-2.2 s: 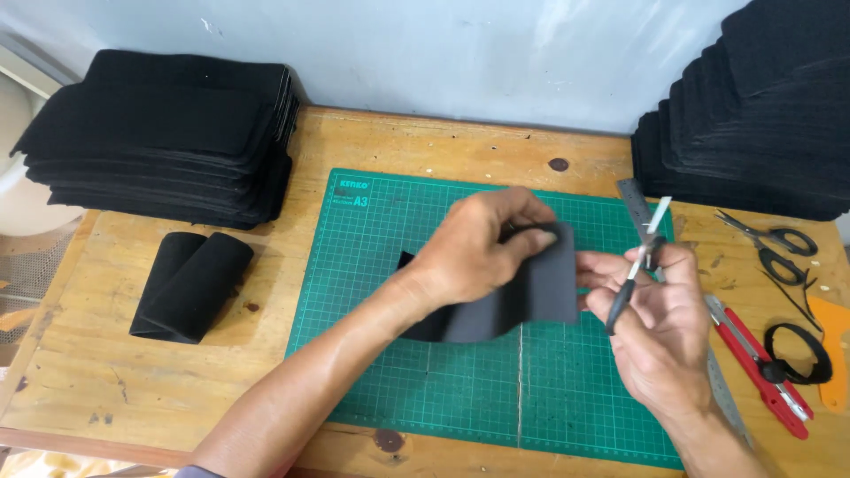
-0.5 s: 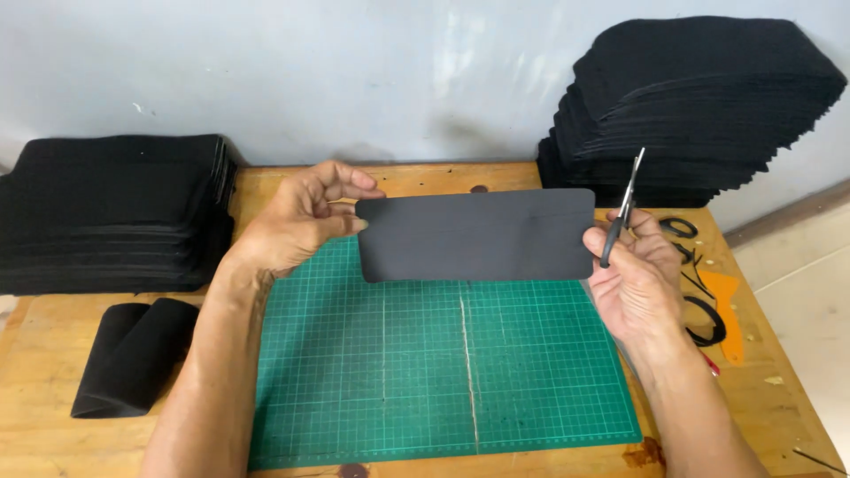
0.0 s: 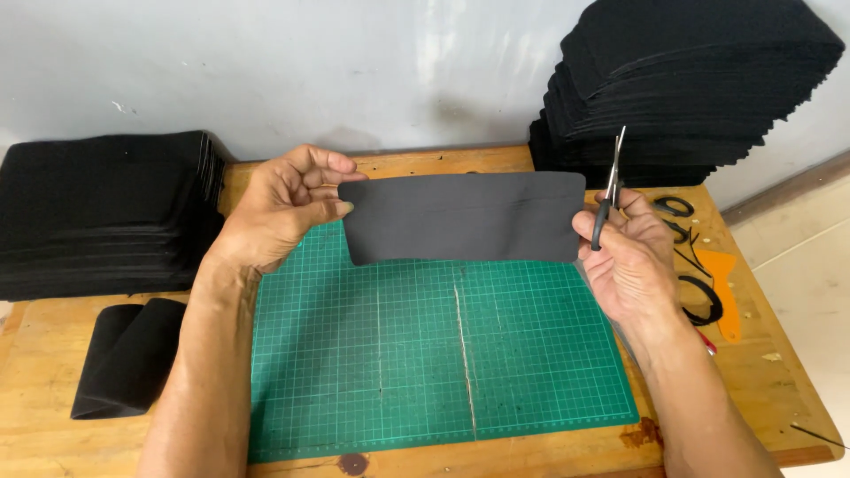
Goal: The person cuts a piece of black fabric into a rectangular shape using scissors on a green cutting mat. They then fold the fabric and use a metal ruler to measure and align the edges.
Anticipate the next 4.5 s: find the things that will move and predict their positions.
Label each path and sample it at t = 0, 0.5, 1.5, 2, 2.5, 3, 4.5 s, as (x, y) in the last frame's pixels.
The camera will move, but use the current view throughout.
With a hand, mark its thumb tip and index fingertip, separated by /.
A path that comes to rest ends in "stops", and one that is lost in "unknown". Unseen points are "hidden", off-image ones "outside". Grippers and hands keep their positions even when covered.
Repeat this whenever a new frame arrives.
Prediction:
black rectangular fabric piece: (462, 218) (469, 220) (448, 219) (447, 216) (434, 249) (442, 283) (426, 295)
black-handled scissors: (610, 193) (619, 186) (582, 198) (593, 199) (535, 225) (529, 229) (532, 242)
left hand: (348, 208)/(349, 164) (342, 211)/(346, 174) (344, 198)/(352, 191) (355, 203)/(338, 216) (348, 245)/(343, 224) (351, 293)/(346, 226) (322, 308)/(358, 256)
right hand: (584, 218)/(605, 199) (587, 215)/(610, 191) (553, 228)/(593, 204) (561, 234)/(611, 205) (523, 254)/(562, 214) (525, 263)/(548, 222) (501, 378)/(468, 286)

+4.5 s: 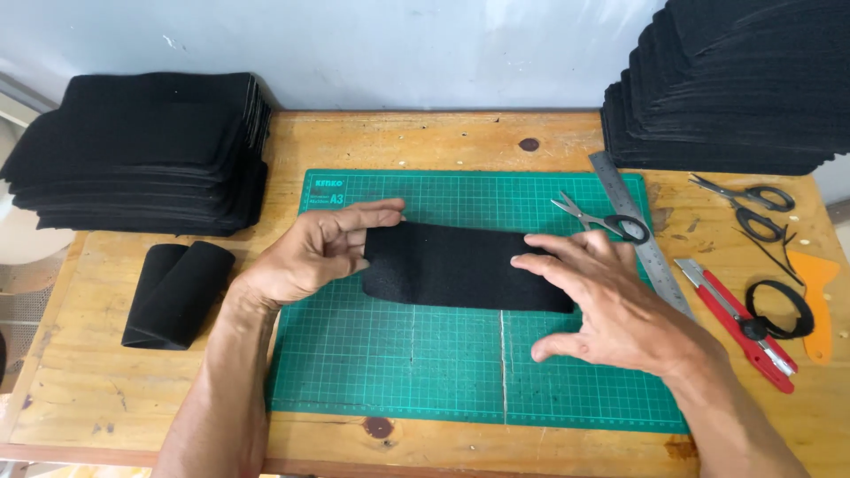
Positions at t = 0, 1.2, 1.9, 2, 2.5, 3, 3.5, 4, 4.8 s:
black rectangular fabric piece: (467, 268) (463, 282) (443, 265) (436, 274) (452, 315) (443, 314) (464, 328) (438, 299) (454, 323)
left hand: (357, 269)/(399, 219) (383, 211)/(385, 225) (388, 240)/(377, 195) (385, 248)/(383, 208) (400, 286)/(391, 248) (383, 269)/(388, 236) (387, 295)/(382, 263) (383, 287)/(381, 260) (386, 288)/(383, 269)
right hand: (538, 365)/(514, 263) (516, 327)/(524, 325) (493, 372)/(521, 374) (489, 385)/(516, 367) (512, 339)/(508, 298) (521, 336)/(515, 310) (547, 344)/(543, 313) unknown

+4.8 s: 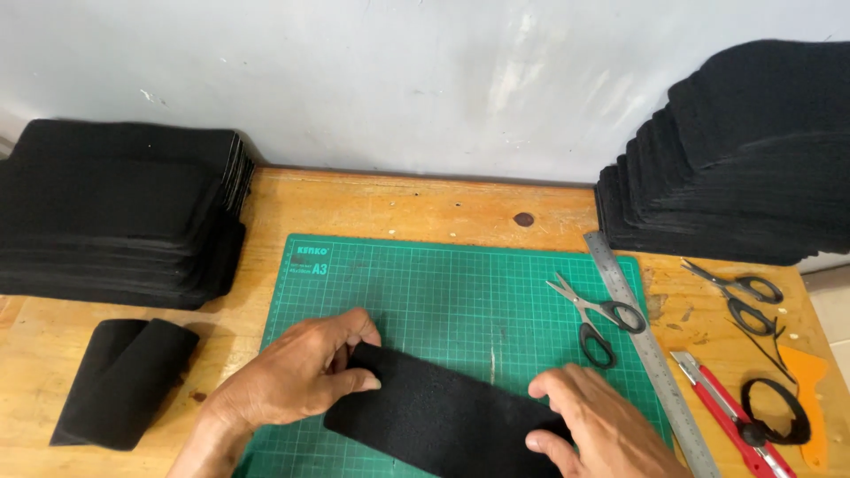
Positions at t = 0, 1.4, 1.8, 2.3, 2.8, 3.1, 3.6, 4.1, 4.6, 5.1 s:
black rectangular fabric piece: (445, 418) (465, 313) (469, 315) (472, 318) (485, 325) (488, 319) (475, 326) (502, 335) (505, 325) (494, 327)
left hand: (372, 380)/(369, 357) (358, 296)/(345, 322) (355, 301)/(353, 291) (347, 302)/(347, 299) (336, 309)/(339, 318) (335, 310)/(340, 311) (338, 303)/(338, 305) (328, 320)/(332, 329) (335, 317)/(341, 315) (361, 326)/(356, 313)
right hand: (536, 436)/(538, 398) (581, 330)/(573, 365) (590, 327)/(586, 347) (600, 325)/(598, 345) (611, 325)/(613, 341) (614, 321)/(617, 328) (609, 341)/(630, 375) (639, 341)/(658, 368) (637, 327)/(646, 347) (617, 326)/(618, 334)

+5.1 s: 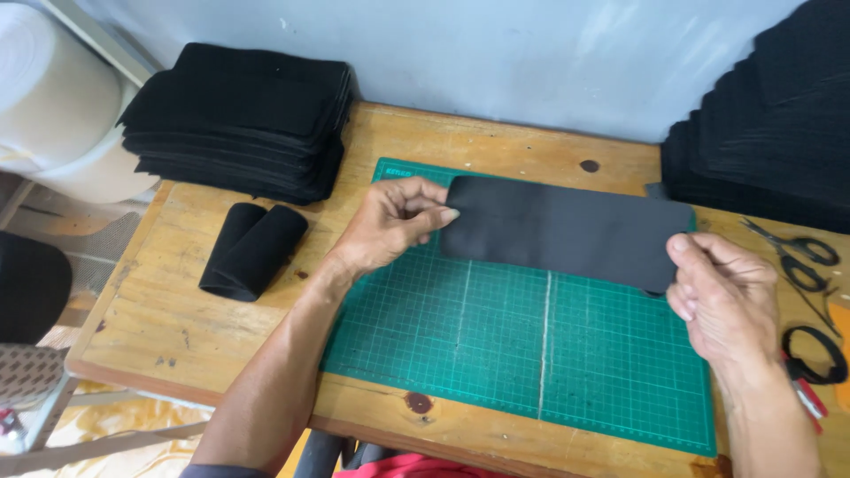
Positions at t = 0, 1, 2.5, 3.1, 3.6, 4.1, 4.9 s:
black rectangular fabric piece: (564, 231) (494, 286) (479, 286) (462, 303) (457, 294) (486, 345) (532, 276)
black-handled scissors: (656, 292) (656, 292) (656, 292) (640, 246) (620, 245) (573, 251) (639, 234)
left hand: (453, 217)/(448, 208) (450, 221)/(447, 207) (432, 219)/(457, 220) (482, 236)/(460, 228) (479, 233)/(453, 213) (520, 312)/(524, 255) (549, 295)/(511, 221)
right hand: (674, 242)/(674, 250) (559, 337)/(552, 319) (635, 263)/(643, 252) (634, 277)/(659, 254) (624, 280)/(658, 260) (541, 307)/(577, 261) (569, 280)/(603, 254)

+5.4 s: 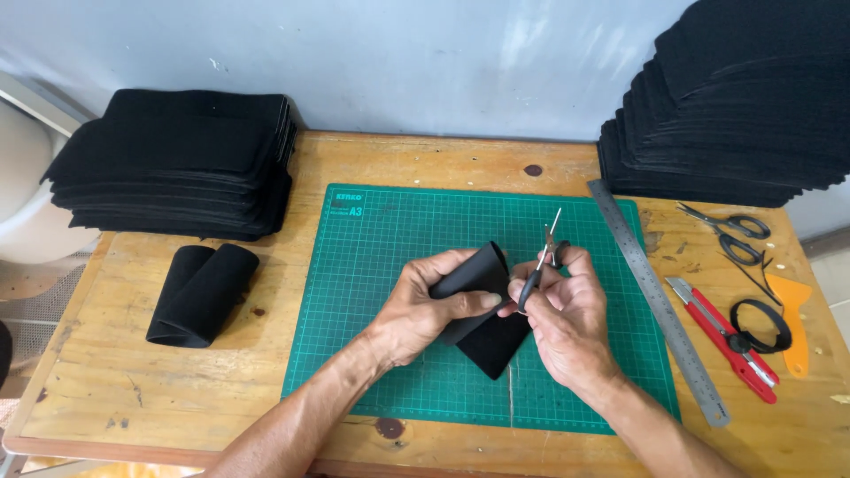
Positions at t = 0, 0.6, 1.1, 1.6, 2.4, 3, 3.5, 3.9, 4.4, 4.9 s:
black rectangular fabric piece: (481, 285) (476, 278) (438, 252) (430, 250) (423, 247) (418, 247) stops
black-handled scissors: (546, 255) (553, 255) (519, 276) (495, 294) (480, 295) stops
left hand: (499, 303)/(498, 257) (500, 296)/(471, 274) (463, 255)/(433, 246) (457, 256)/(417, 252) (450, 255)/(412, 246) stops
right hand: (514, 286)/(544, 257) (522, 285)/(550, 256) (520, 304)/(511, 313) (495, 324)/(493, 334) (491, 322)/(499, 351) (491, 318)/(495, 347) (494, 319)/(500, 352) (488, 315)/(497, 347) (495, 318)/(502, 353) (489, 317)/(495, 347)

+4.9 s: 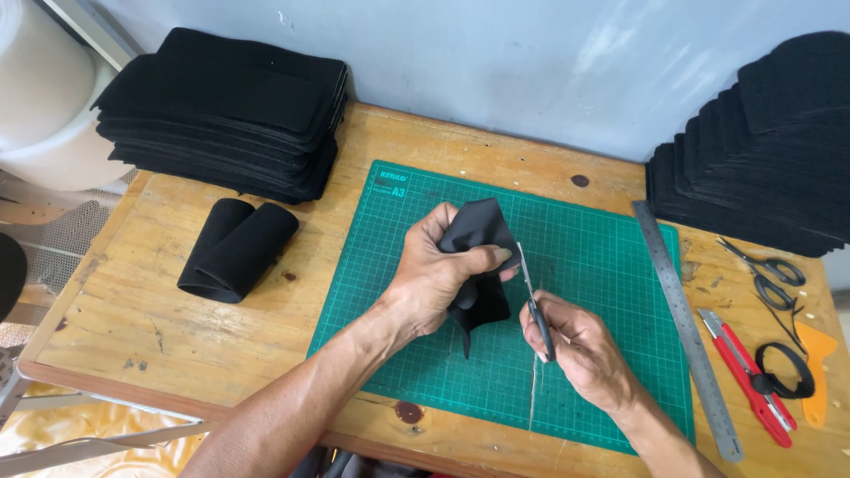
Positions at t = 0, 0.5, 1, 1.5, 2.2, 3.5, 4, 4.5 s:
black rectangular fabric piece: (478, 236) (494, 246) (523, 272) (537, 271) (553, 295) (535, 209) (524, 197) (532, 205)
black-handled scissors: (531, 299) (603, 273) (604, 271) (635, 267) (695, 229) (631, 243) (648, 236) (628, 239)
left hand: (509, 252)/(470, 235) (522, 261)/(480, 249) (550, 285)/(519, 276) (554, 282)/(551, 257) (526, 312)/(521, 301) (528, 273)/(530, 218) (519, 272)/(520, 225) (528, 271)/(526, 221)
right hand: (540, 320)/(538, 350) (580, 316)/(562, 300) (561, 301)/(601, 267) (586, 303)/(621, 261) (643, 250)/(705, 241) (595, 272)/(635, 241) (606, 266)/(639, 245) (589, 268)/(622, 250)

